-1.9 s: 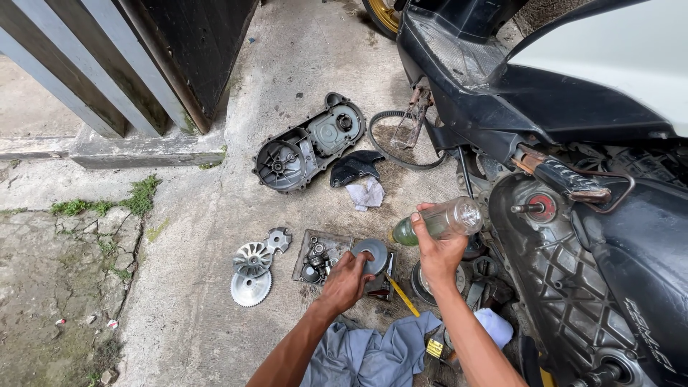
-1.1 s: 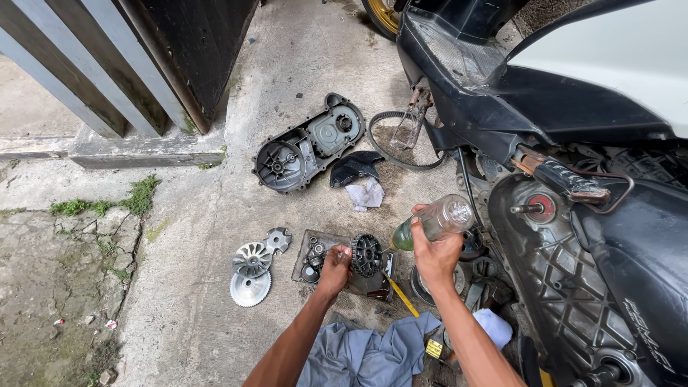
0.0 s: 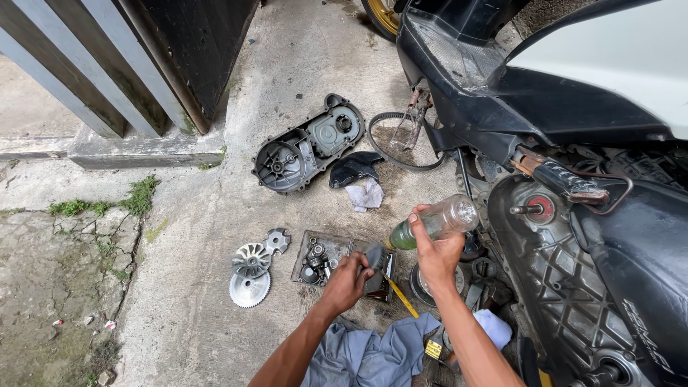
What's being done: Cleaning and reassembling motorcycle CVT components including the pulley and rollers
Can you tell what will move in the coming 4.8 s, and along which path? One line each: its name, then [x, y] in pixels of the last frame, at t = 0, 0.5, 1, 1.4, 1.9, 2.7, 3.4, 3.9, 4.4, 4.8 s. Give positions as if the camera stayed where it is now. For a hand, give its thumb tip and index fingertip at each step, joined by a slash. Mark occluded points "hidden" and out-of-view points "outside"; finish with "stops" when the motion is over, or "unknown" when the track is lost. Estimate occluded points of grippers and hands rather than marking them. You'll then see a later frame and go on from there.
round metal variator pulley: [372, 259] [366, 258] [353, 253] [349, 259] [347, 258] [352, 260] [354, 262] [356, 265] [359, 275] [356, 266]
clear plastic bottle with yellow cap: [432, 224] [417, 228] [427, 222] [400, 222] [412, 219] [408, 225] stops
yellow-handled brush: [401, 295] [401, 295] [401, 295] [401, 295] [401, 295] [394, 286] [392, 295] [398, 283] [390, 274] [388, 273]
left hand: [374, 274]/[365, 267] [348, 249]/[348, 255] [325, 249]/[333, 257] [327, 249]/[335, 255] [325, 242]/[338, 252] [337, 248]/[340, 252] [342, 253]/[347, 250] [347, 261]/[349, 253] [355, 270]/[353, 263] [363, 289]/[351, 261]
right hand: [410, 219]/[423, 207] [399, 228]/[400, 217] [406, 215]/[419, 206] [421, 211]/[407, 225] [420, 223]/[397, 235] [398, 297]/[403, 299] [403, 319]/[402, 324] [400, 300]/[403, 286] [395, 276]/[401, 274] [387, 271]/[393, 271]

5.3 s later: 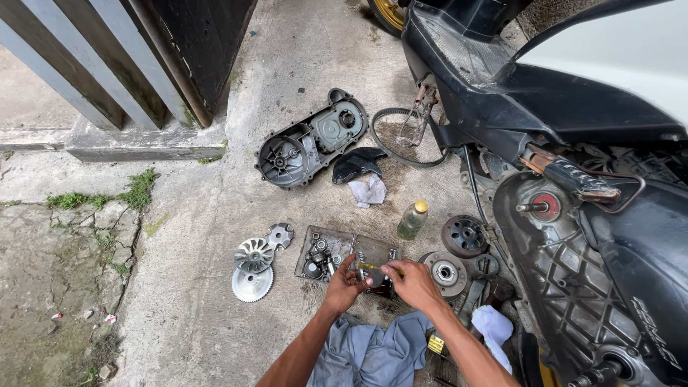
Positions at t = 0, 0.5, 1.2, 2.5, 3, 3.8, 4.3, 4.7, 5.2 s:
yellow-handled brush: [389, 270] [406, 266] [407, 268] [405, 266] [395, 271] [381, 287] [380, 278] [377, 282] [378, 271]
right hand: [386, 268]/[384, 270] [403, 264]/[403, 267] [392, 265]/[393, 271] [391, 266]/[393, 272] [381, 273]/[382, 280] [379, 283]/[379, 283] [374, 273]/[378, 277] [377, 280]/[381, 285] [372, 267]/[374, 273]

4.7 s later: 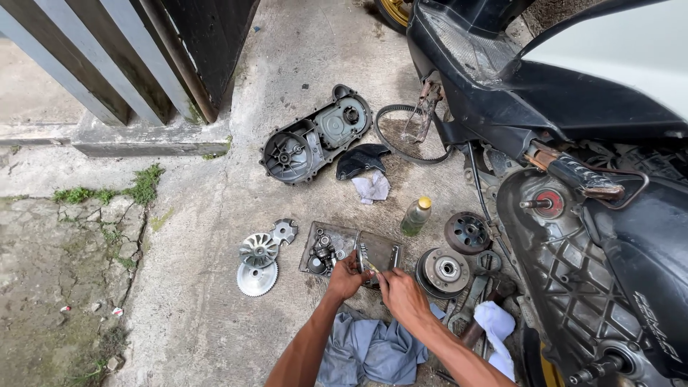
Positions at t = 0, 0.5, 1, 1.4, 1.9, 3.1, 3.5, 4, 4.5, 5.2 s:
yellow-handled brush: [382, 278] [382, 267] [385, 267] [401, 260] [402, 264] [405, 259] [398, 266] [421, 262] [414, 270] [397, 270]
left hand: [370, 275]/[362, 255] [373, 267]/[356, 253] [374, 270]/[361, 257] [376, 276]/[358, 257] [377, 280]/[358, 259] [379, 280]/[360, 259] [376, 280]/[358, 260] [373, 283]/[355, 262] stops
right hand: [381, 276]/[386, 281] [376, 263]/[378, 269] [372, 258]/[373, 264] [387, 257]/[388, 265] [388, 261]/[388, 267] [392, 258]/[394, 265] [387, 266]/[386, 273] [406, 262]/[407, 268] [401, 274]/[404, 271] [374, 269]/[380, 275]

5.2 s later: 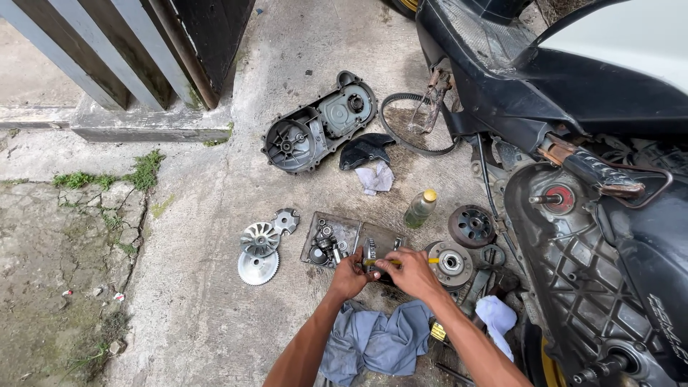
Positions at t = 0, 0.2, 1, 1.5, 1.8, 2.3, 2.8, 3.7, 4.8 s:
yellow-handled brush: [401, 261] [411, 256] [407, 263] [411, 261] [416, 259] [408, 262] [406, 264] stops
right hand: [378, 260]/[384, 266] [391, 253]/[397, 258] [382, 265]/[390, 267] [388, 263]/[395, 265] [393, 261]/[401, 262] [382, 265]/[391, 266] [382, 265]/[391, 267] [382, 265]/[390, 267] [377, 265]/[383, 268]

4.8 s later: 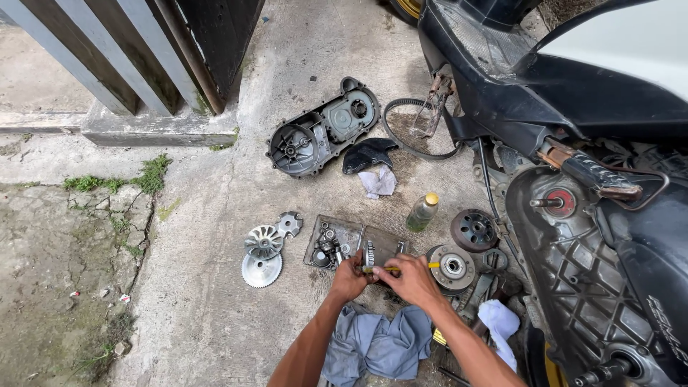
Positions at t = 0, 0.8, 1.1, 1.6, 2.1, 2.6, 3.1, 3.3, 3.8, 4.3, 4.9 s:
yellow-handled brush: [402, 268] [415, 267] [417, 264] [404, 265] [406, 266] [408, 267] [414, 268] [404, 272] [408, 263] [404, 269] [404, 269]
right hand: [377, 268]/[384, 272] [399, 273]/[408, 276] [389, 263]/[400, 265] [378, 267]/[386, 269] [380, 265]/[389, 270] [382, 265]/[391, 271] [388, 265]/[398, 270] [377, 270]/[387, 275] [382, 261]/[391, 267] [379, 268]/[388, 273] [379, 265]/[388, 273]

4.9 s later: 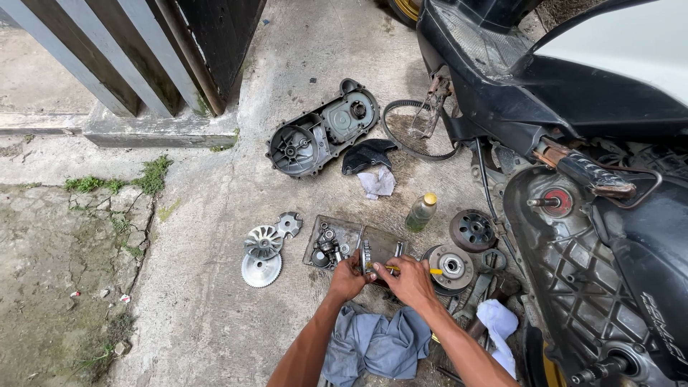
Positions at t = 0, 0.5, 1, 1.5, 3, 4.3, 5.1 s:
left hand: [380, 277]/[369, 269] [378, 277]/[363, 256] [379, 278]/[364, 257] [379, 278]/[365, 257] [379, 279]/[369, 265] [378, 277]/[365, 257] [378, 278]/[365, 258]

